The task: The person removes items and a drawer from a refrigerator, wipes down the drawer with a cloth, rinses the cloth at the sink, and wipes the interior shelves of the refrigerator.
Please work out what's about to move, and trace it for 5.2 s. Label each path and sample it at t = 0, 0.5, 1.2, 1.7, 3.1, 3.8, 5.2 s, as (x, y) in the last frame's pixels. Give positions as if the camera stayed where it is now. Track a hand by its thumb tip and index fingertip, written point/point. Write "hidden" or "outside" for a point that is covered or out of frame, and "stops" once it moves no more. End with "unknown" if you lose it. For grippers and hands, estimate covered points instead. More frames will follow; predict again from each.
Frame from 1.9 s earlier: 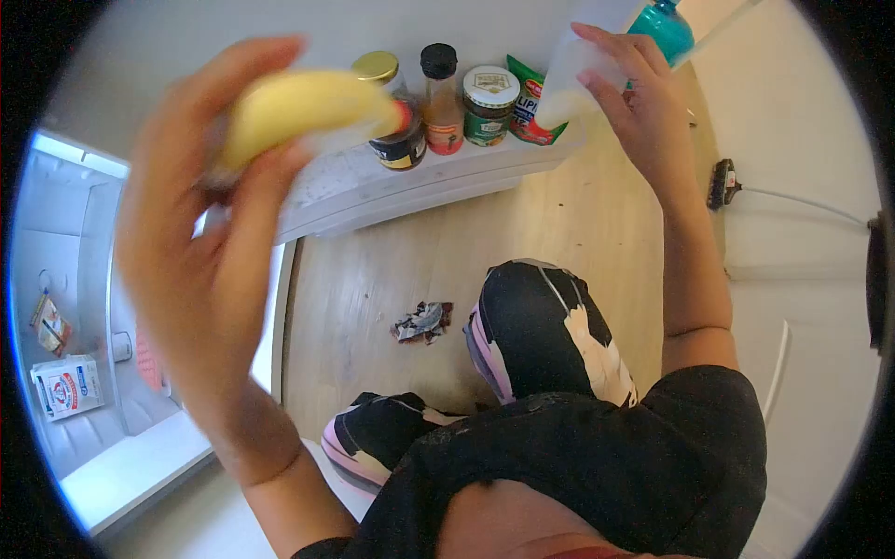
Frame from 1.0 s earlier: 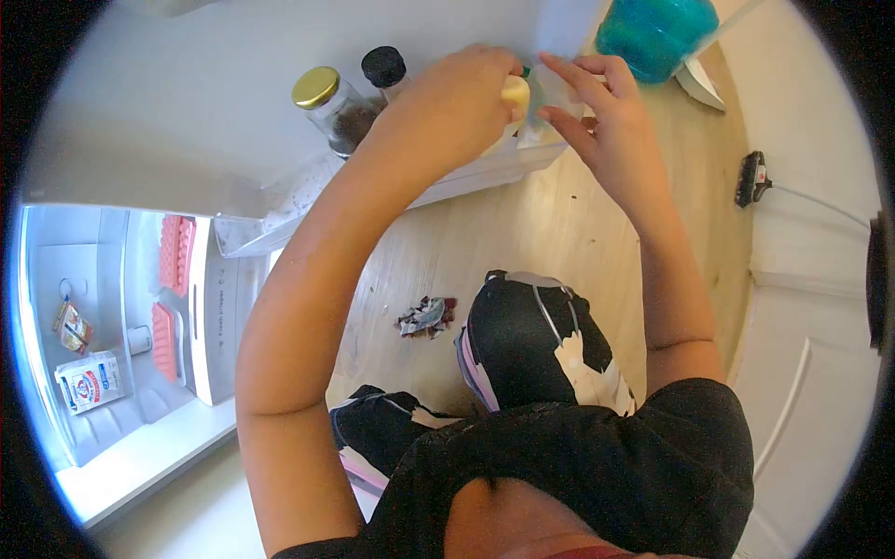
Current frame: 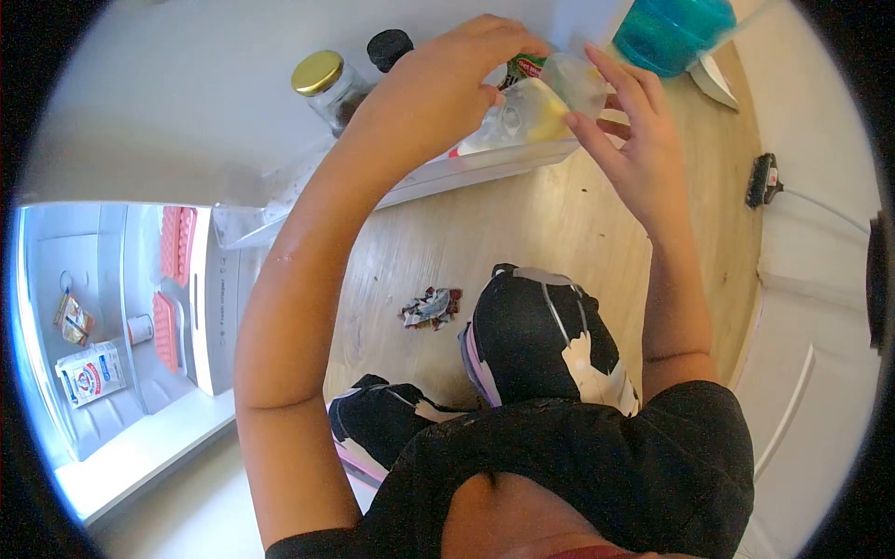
yellow mayonnaise squeeze bottle with red cap: (517, 120) (456, 152) (456, 152) (456, 152) (408, 175) (485, 149) (565, 67)
translucent squeeze bottle with red cap: (576, 84) (552, 99) (549, 99) (603, 20) (515, 50) stops
green sauce pouch: (526, 66) (526, 66) (526, 66) (526, 66) (526, 66) (526, 66) (530, 125)
left hand: (487, 87)/(537, 51) (412, 143)/(418, 132) (385, 180)/(379, 166) (397, 184)/(390, 171) (314, 202)/(313, 191) (369, 200)/(354, 186) (518, 117)/(530, 111)
right hand: (575, 118)/(591, 54) (579, 108)/(574, 63) (575, 101)/(576, 54) (652, 19)/outside (439, 171)/(474, 153) (567, 142)/(555, 115) (598, 97)/(584, 85)

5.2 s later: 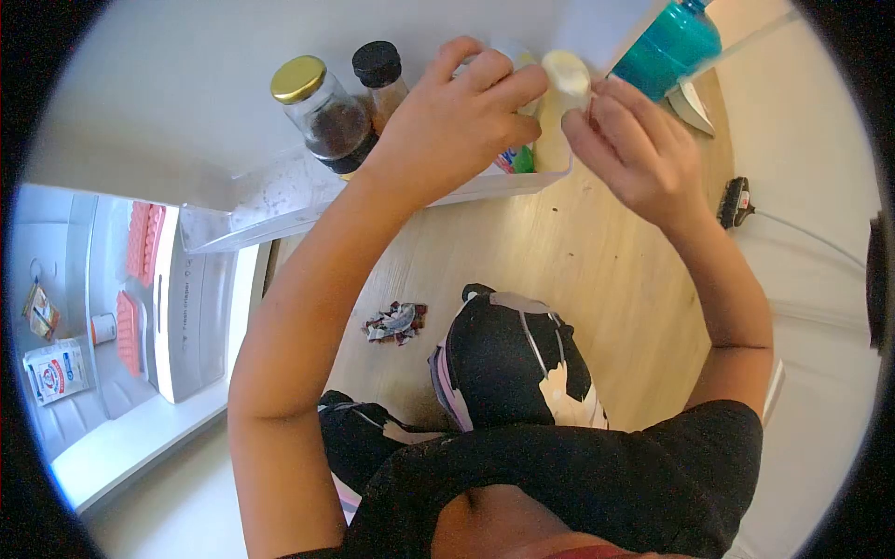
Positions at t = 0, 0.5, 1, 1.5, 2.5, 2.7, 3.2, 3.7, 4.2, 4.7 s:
yellow mayonnaise squeeze bottle with red cap: (562, 95) (558, 140) stops
pink ice tray with clear plastic box: (130, 331) (130, 331) (130, 331) (130, 331) (131, 358) (127, 367) (155, 218) (176, 201) (188, 206) (224, 169)
green sauce pouch: (517, 151) (512, 151) (486, 138) stops
left hand: (507, 141)/(519, 137) (497, 141)/(514, 133) (170, 299)/(158, 289) (143, 360)/(146, 358) (127, 387)/(131, 385) (127, 404)/(117, 408) (122, 267)/(99, 243) (145, 238)/(111, 211) (155, 238)/(108, 216) (147, 270)/(134, 247)
right hand: (592, 129)/(581, 117) (578, 172)/(563, 161) (387, 331)/(365, 317) (239, 384)/(229, 365) (139, 338)/(138, 317) (142, 347)/(139, 312) (212, 199)/(219, 170) (230, 215)/(226, 214) (257, 210)/(252, 187) (271, 204)/(261, 173)

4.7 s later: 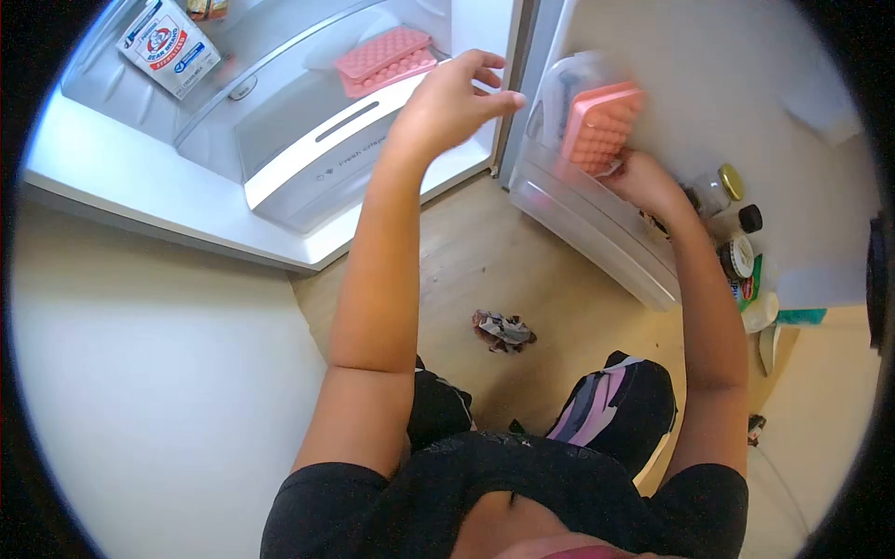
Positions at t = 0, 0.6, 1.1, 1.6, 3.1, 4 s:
stack of pink ice trays: (385, 60) (389, 58) (391, 60) (378, 59) (628, 145) (649, 150)
left hand: (523, 104)/(494, 67) (370, 56)/(333, 81) (372, 55)/(368, 67) (348, 66)/(336, 51) (596, 110)/(608, 73) (319, 51)/(321, 65)
right hand: (593, 183)/(595, 154) (599, 174)/(610, 151) (597, 175)/(616, 156) (601, 170)/(621, 147) (637, 196)/(648, 202) (601, 206)/(598, 182)

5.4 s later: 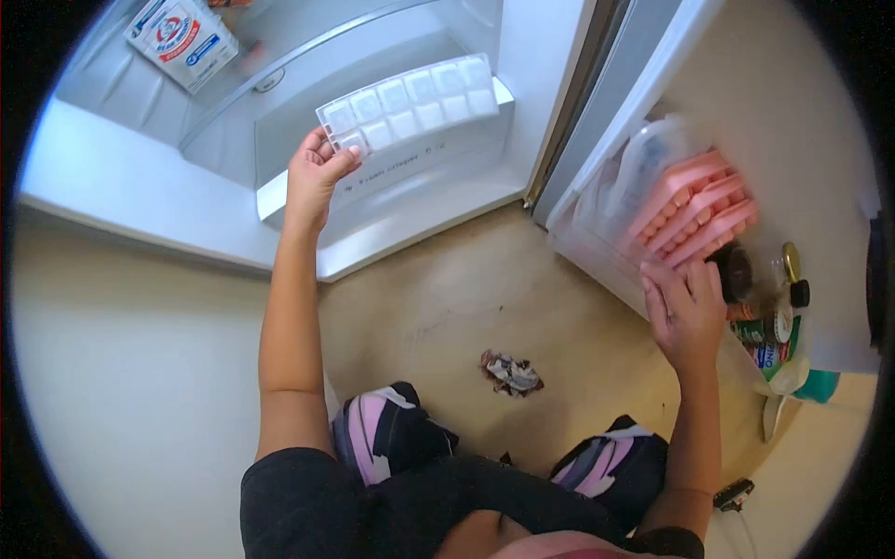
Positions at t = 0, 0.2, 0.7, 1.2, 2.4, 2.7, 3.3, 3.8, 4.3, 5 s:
pink ice tray with clear plastic box: (671, 193) (671, 193) (665, 196) (691, 217) (728, 220) (718, 204) (715, 213) hidden hidden hidden
stack of pink ice trays: (705, 221) (705, 221) (685, 232) (700, 245) (749, 250) (735, 228) (720, 264) stops
white ice cube tray: (408, 106) (419, 152) (612, 46) (725, 176) hidden hidden (686, 128) hidden hidden hidden
patterned cleaning cloth: (512, 373) (512, 373) (512, 373) (512, 373) (512, 373) (512, 373) (512, 373) (515, 375) (539, 345) (573, 278)
left hand: (353, 147)/(342, 125) (339, 184)/(325, 144) outside (755, 98)/(707, 26) (703, 187)/(727, 124) (684, 195)/(732, 158) (673, 237)/(710, 196) (552, 89)/(530, 39) (445, 73)/(400, 40) unknown
right hand: (650, 286)/(652, 272) (693, 267)/(702, 255) (658, 175)/(668, 116) (695, 202)/(710, 152) (755, 284)/(775, 252) (710, 275)/(751, 232) (714, 321)/(755, 298) (551, 399)/(545, 386) (564, 364)/(563, 354) unknown

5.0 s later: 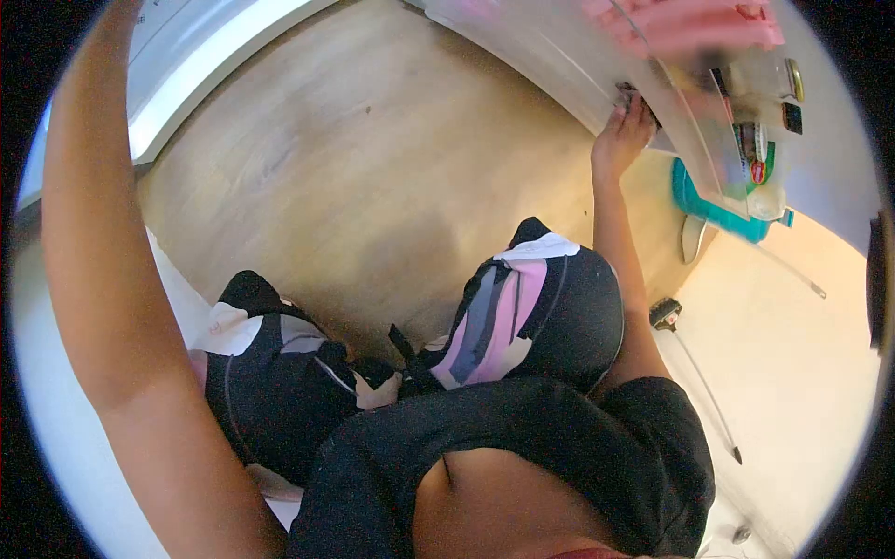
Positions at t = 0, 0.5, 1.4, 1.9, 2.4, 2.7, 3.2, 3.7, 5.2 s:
patterned cleaning cloth: (446, 49) outside outside (529, 56) (602, 62) (616, 83) (574, 37) (529, 39) (585, 157)

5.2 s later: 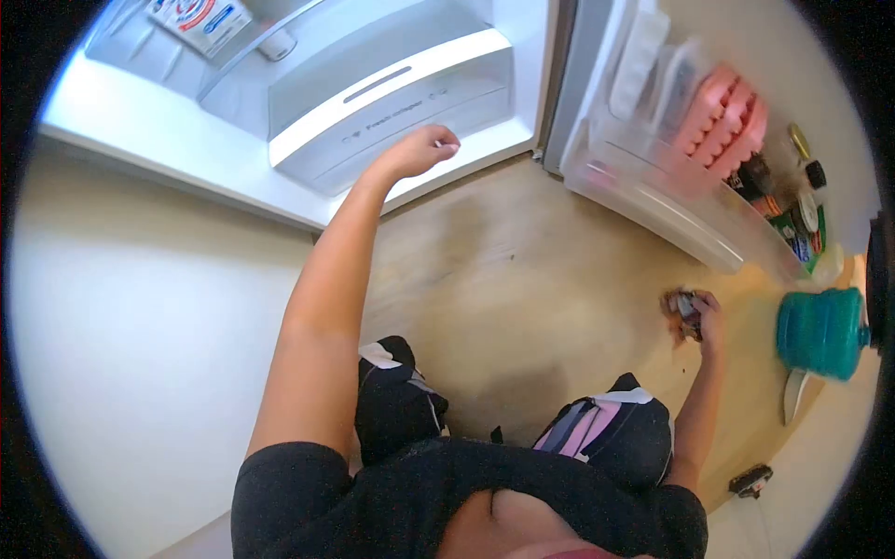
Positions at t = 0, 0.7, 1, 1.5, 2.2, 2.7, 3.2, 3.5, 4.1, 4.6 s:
patterned cleaning cloth: (682, 314) (507, 129) (431, 161) (462, 166) (416, 155) (439, 197) (466, 243) (486, 273) (569, 387) (572, 369)
clear plastic crisper drawer: (399, 123) (399, 123) (399, 123) (399, 123) (427, 128) (427, 155) (426, 182) (437, 206) (518, 292) (569, 293)
plastic bag of vegetables: hidden hidden hidden hidden hidden (455, 108) (474, 138) (488, 164) (579, 281) (627, 298)
left hand: (455, 148)/(455, 145) (359, 173)/(368, 167) (347, 165)/(356, 163) (350, 159)/(359, 150) (300, 104)/(303, 107) (341, 129)/(337, 118) (417, 238)/(415, 229) (430, 276)/(427, 268) (494, 370)/(496, 362) (527, 352)/(531, 345)
right hand: (693, 298)/(690, 291) (508, 135)/(509, 120) (425, 172)/(430, 164) (468, 178)/(470, 176) (421, 129)/(411, 132) (450, 153)/(440, 166) (478, 193)/(452, 223) (490, 235)/(485, 254) (573, 350)/(573, 377) (566, 378)/(555, 362)

